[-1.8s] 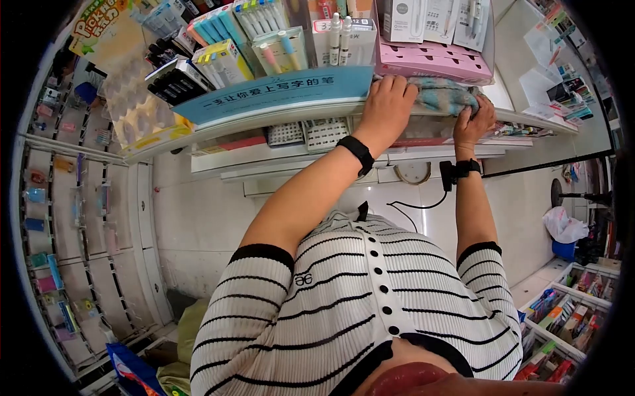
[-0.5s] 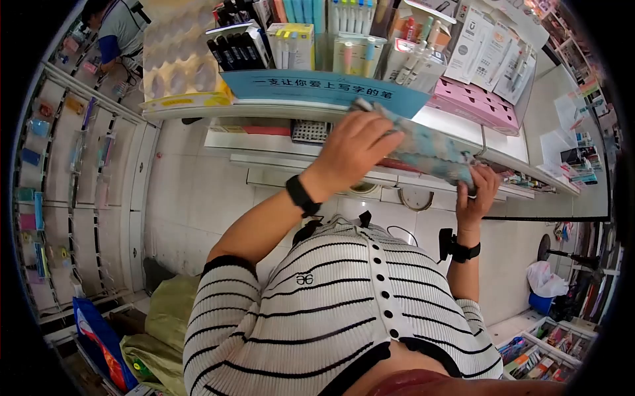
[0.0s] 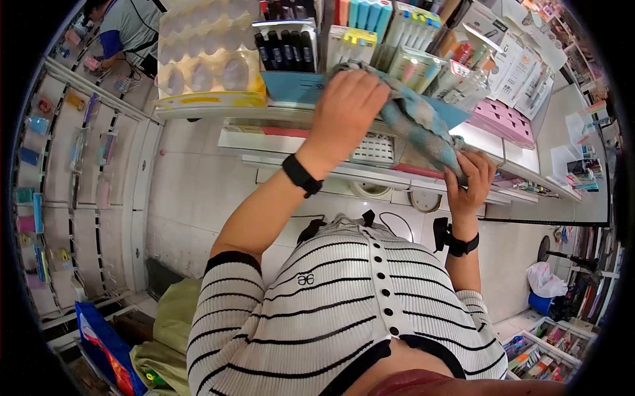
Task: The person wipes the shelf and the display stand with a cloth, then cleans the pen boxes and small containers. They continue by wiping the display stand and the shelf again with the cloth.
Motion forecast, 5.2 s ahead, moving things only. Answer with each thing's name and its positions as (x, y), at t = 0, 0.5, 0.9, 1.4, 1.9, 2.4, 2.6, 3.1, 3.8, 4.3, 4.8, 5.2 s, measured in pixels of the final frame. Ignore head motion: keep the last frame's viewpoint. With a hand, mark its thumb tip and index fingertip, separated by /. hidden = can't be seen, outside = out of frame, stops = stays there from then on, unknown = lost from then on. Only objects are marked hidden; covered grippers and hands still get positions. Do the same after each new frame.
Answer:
blue and gray checkered cloth: (412, 117) (387, 119) (345, 124) (247, 105) (252, 112) (295, 109) (316, 122) (389, 134) (363, 124) (362, 123) (254, 131) (201, 116)
left hand: (370, 103)/(387, 88) (342, 106)/(360, 92) (294, 116)/(302, 103) (204, 141)/(202, 121) (217, 155)/(214, 135) (249, 150)/(252, 130) (265, 145)/(273, 125) (337, 138)/(358, 125) (315, 125)/(326, 105) (313, 124)/(325, 105) (211, 135)/(219, 124) (172, 120)/(176, 109)
right hand: (444, 165)/(456, 152) (425, 171)/(436, 158) (389, 163)/(395, 145) (297, 109)/(284, 91) (282, 112)/(262, 86) (341, 117)/(326, 87) (374, 137)/(367, 109) (431, 164)/(436, 142) (400, 143)/(408, 125) (404, 141)/(409, 125) (311, 147)/(299, 130) (245, 126)/(231, 110)

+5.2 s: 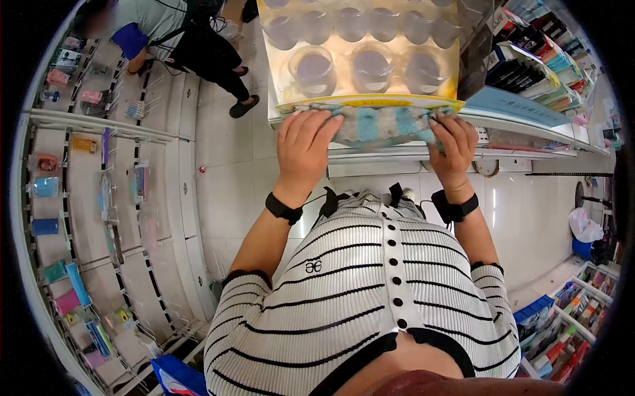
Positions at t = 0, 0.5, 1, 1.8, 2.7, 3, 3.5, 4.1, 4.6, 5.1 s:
right hand: (433, 136)/(431, 120) (425, 126)/(437, 111) (421, 126)/(437, 111) (417, 128)/(436, 112) (416, 129)/(435, 113) unknown

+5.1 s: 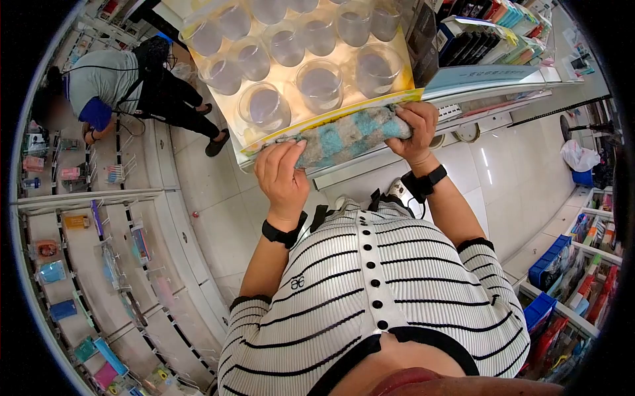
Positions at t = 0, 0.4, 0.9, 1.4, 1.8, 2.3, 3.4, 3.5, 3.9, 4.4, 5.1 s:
blue and gray checkered cloth: (348, 136) (349, 136) (349, 135) (347, 131) (349, 132) (370, 136) (423, 108) stops
right hand: (381, 131)/(397, 110) (380, 131)/(396, 110) (381, 133)/(396, 110) (389, 125)/(397, 105) (393, 128)/(399, 108) (421, 133)/(420, 121) (443, 110)/(458, 92) (443, 111)/(458, 92) (447, 109)/(460, 92) stops

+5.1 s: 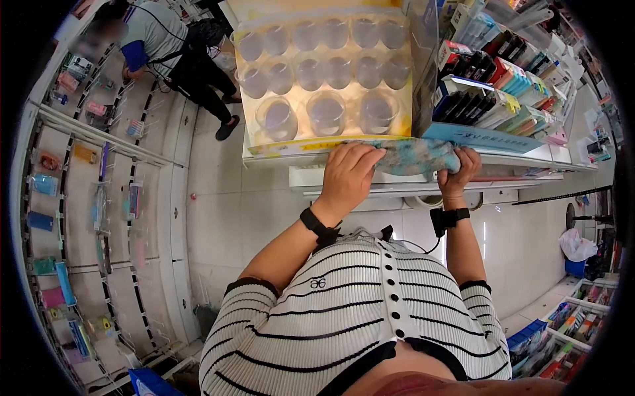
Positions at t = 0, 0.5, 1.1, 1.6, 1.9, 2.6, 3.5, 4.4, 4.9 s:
blue and gray checkered cloth: (412, 156) (411, 156) (413, 156) (411, 156) (413, 156) (455, 159) (476, 158) (481, 156) (485, 158)
left hand: (367, 170)/(382, 152) (368, 169)/(381, 153) (367, 170)/(382, 152) (368, 170)/(382, 152) (366, 170)/(382, 152) (418, 165)/(432, 155) (445, 166)/(453, 153) (444, 171)/(449, 154) (448, 173)/(448, 165)
right hand: (440, 163)/(456, 149) (438, 162)/(455, 148) (437, 162)/(454, 148) (437, 162)/(455, 148) (436, 163)/(454, 150) (483, 165)/(483, 153) (493, 166)/(499, 151) (493, 163)/(502, 153) (502, 172)/(509, 156)

